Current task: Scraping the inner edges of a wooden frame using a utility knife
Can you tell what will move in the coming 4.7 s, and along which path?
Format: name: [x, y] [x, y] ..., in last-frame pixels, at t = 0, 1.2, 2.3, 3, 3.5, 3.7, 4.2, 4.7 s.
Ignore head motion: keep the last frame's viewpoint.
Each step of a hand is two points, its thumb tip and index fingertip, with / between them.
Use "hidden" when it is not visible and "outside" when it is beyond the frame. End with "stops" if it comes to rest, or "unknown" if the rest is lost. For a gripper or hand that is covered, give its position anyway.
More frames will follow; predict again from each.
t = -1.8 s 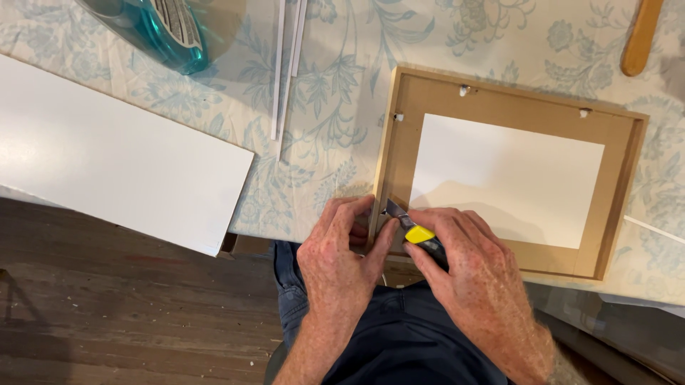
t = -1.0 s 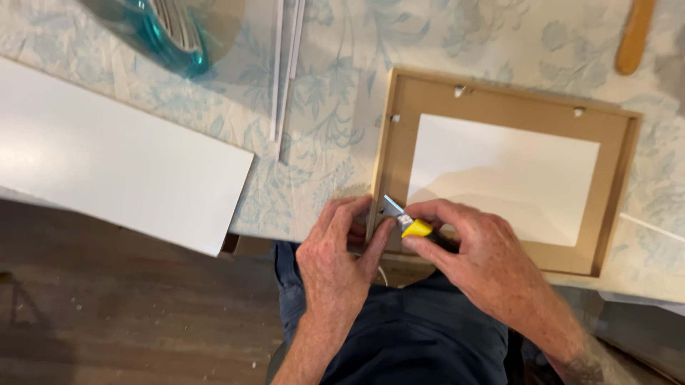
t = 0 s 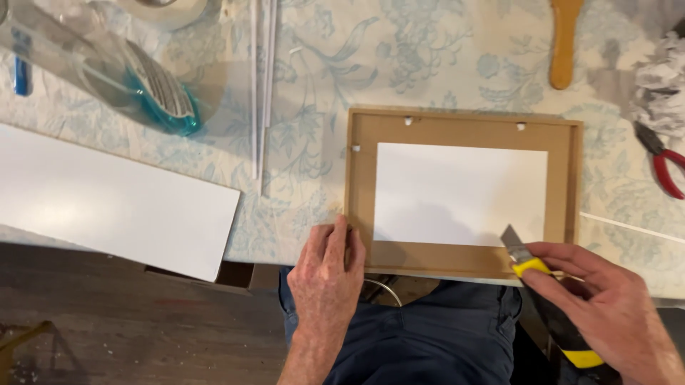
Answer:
wooden picture frame: [462, 195] [467, 203] [439, 205] [435, 200] stops
yellow and black utility knife: [554, 313] [561, 179] [567, 289] [445, 156] [438, 153] [439, 153] [440, 154] [444, 156]
left hand: [352, 229]/[345, 218] [412, 311]/[387, 277] [370, 180]/[376, 146] [385, 165]/[358, 141] [379, 161]/[359, 140] stops
right hand: [526, 276]/[523, 252] [528, 137]/[517, 126] [539, 277]/[532, 239] [413, 168]/[401, 145] [410, 164]/[390, 143] [410, 166]/[390, 144] [414, 164]/[393, 147] [417, 168]/[398, 146]

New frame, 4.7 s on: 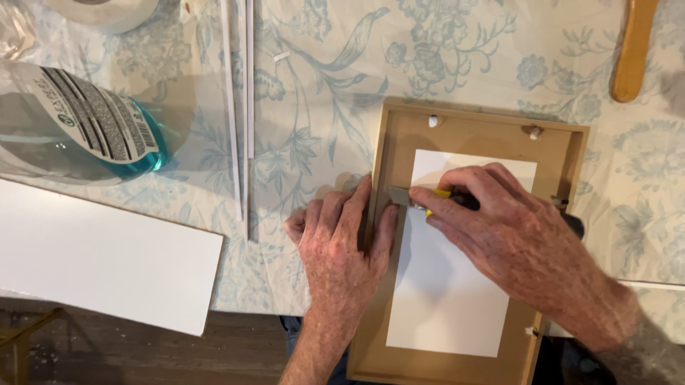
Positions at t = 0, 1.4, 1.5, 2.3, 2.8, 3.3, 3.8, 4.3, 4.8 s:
yellow and black utility knife: [481, 207] [482, 198] [484, 191] [484, 172] [487, 185] [491, 203] [494, 203] [526, 236] [512, 227]
left hand: [389, 205]/[371, 180] [387, 205]/[371, 179] [388, 203]/[371, 179] [403, 208]/[370, 189] [400, 205]/[371, 195] [399, 207]/[371, 190] [405, 208]/[371, 181] [366, 187]/[384, 174] [366, 187]/[386, 197]
right hand: [443, 218]/[420, 191] [454, 208]/[418, 186] [461, 206]/[416, 181] [456, 191]/[410, 180] [466, 197]/[418, 186] [457, 201]/[421, 190] [450, 217]/[429, 184] [472, 245]/[466, 206] [457, 230]/[451, 201]

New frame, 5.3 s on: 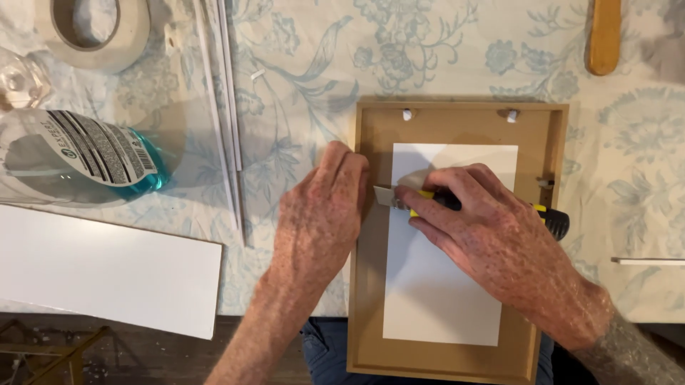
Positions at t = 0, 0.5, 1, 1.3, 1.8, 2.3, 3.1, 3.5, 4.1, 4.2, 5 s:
wooden picture frame: [449, 243] [442, 239] [442, 242] [445, 249] [455, 248] [458, 207] [460, 201] [453, 201] [445, 198] [447, 201] [445, 194]
yellow and black utility knife: [467, 207] [454, 202] [453, 212] [472, 210] [584, 289] [590, 258] [535, 326] [471, 307] [451, 300] [443, 300] [447, 277]
left hand: [357, 168]/[358, 173] [376, 202]/[349, 170] [378, 200]/[351, 172] [374, 197]/[348, 171] [366, 171]/[357, 161] [336, 197]/[368, 160] [369, 311]/[364, 278] [385, 314]/[361, 269] [368, 312]/[339, 282] [374, 298]/[342, 269] [378, 285]/[347, 279]
right hand: [422, 213]/[406, 189] [412, 213]/[392, 183] [415, 200]/[387, 186] [422, 217]/[409, 182] [547, 283]/[542, 236] [559, 245]/[554, 201] [498, 326]/[485, 274] [433, 319]/[408, 279] [413, 312]/[392, 283] [404, 309]/[384, 282] [411, 291]/[388, 270]

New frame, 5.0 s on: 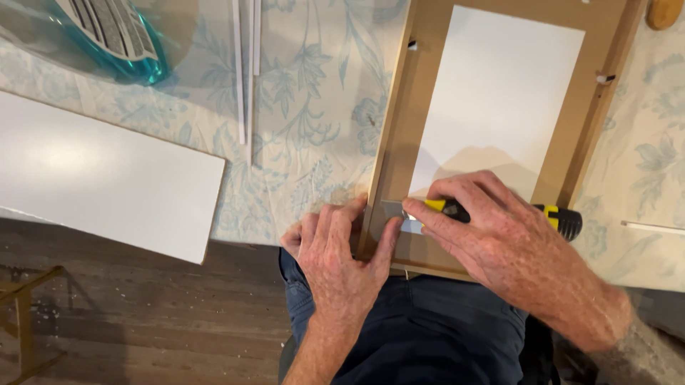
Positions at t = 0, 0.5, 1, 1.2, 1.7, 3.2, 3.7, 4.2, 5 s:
yellow and black utility knife: [477, 214] [483, 194] [483, 173] [485, 180] [487, 199] [485, 191] [484, 193] [483, 193] [501, 218]
left hand: [400, 218]/[366, 209] [404, 214]/[366, 205] [405, 209]/[366, 213] [404, 208]/[367, 207] [406, 206]/[369, 206] [409, 210]/[371, 207] [408, 209]/[370, 205] [403, 207]/[372, 218] [381, 191]/[375, 184]
right hand: [435, 227]/[414, 202] [452, 223]/[411, 195] [449, 212]/[411, 187] [440, 205]/[412, 188] [454, 201]/[416, 183] [439, 215]/[413, 190] [436, 213]/[414, 189] [437, 215]/[409, 188] [448, 232]/[428, 198]

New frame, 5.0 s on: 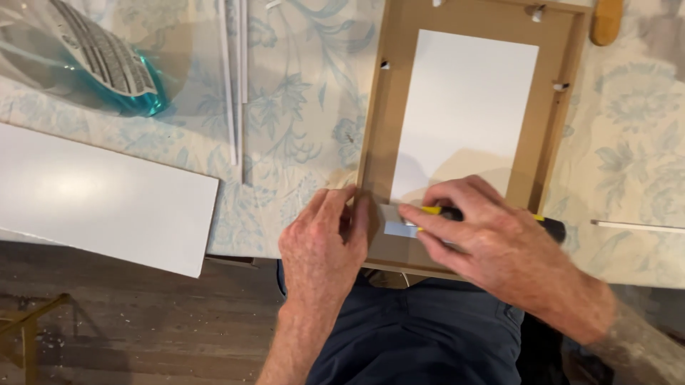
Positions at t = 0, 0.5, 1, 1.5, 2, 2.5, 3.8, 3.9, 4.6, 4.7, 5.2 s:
wooden picture frame: [462, 139] [462, 136] [463, 137] [464, 138] [481, 141] [493, 150] [458, 190] [454, 185] [449, 182] stops
yellow and black utility knife: [471, 220] [459, 221] [455, 224] [466, 225] [586, 258] outside [561, 239] [508, 217] [470, 222] [467, 220] [439, 169]
left hand: [364, 201]/[357, 195] [375, 223]/[361, 207] [375, 224]/[361, 208] [379, 222]/[362, 209] [379, 202]/[370, 192] [413, 287]/[397, 286] [359, 174]/[336, 145] [360, 176]/[336, 151] [369, 159]/[332, 117] [368, 160]/[332, 122] [350, 165]/[327, 135]
right hand: [425, 236]/[404, 205] [414, 228]/[395, 205] [413, 233]/[395, 206] [440, 223]/[397, 206] [545, 254]/[551, 205] [671, 70]/[632, 43] [528, 236]/[516, 188] [472, 223]/[459, 163] [436, 228]/[424, 167] [434, 227]/[422, 169] [394, 183]/[389, 143]

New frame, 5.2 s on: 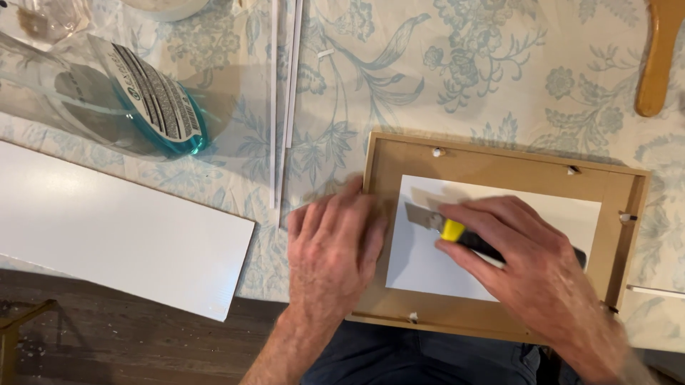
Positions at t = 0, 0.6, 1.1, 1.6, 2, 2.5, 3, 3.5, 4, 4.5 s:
yellow and black utility knife: [490, 242] [457, 204] [456, 204] [464, 205] [467, 204] [478, 173] [482, 168] [477, 158] [478, 156] [474, 152]
left hand: [389, 221]/[369, 191] [385, 198]/[359, 173] [379, 196]/[363, 174] [386, 198]/[361, 179] [388, 196]/[361, 178] [396, 193]/[364, 195] [399, 192]/[363, 196] [396, 191]/[363, 200] stops
right hand: [440, 248]/[437, 209] [412, 215]/[396, 185] [407, 215]/[394, 185] [414, 213]/[403, 185] [419, 214]/[405, 183] [425, 204]/[410, 179] [433, 201]/[412, 173] [429, 195]/[409, 178] [451, 185]/[409, 172] [434, 189]/[415, 180]

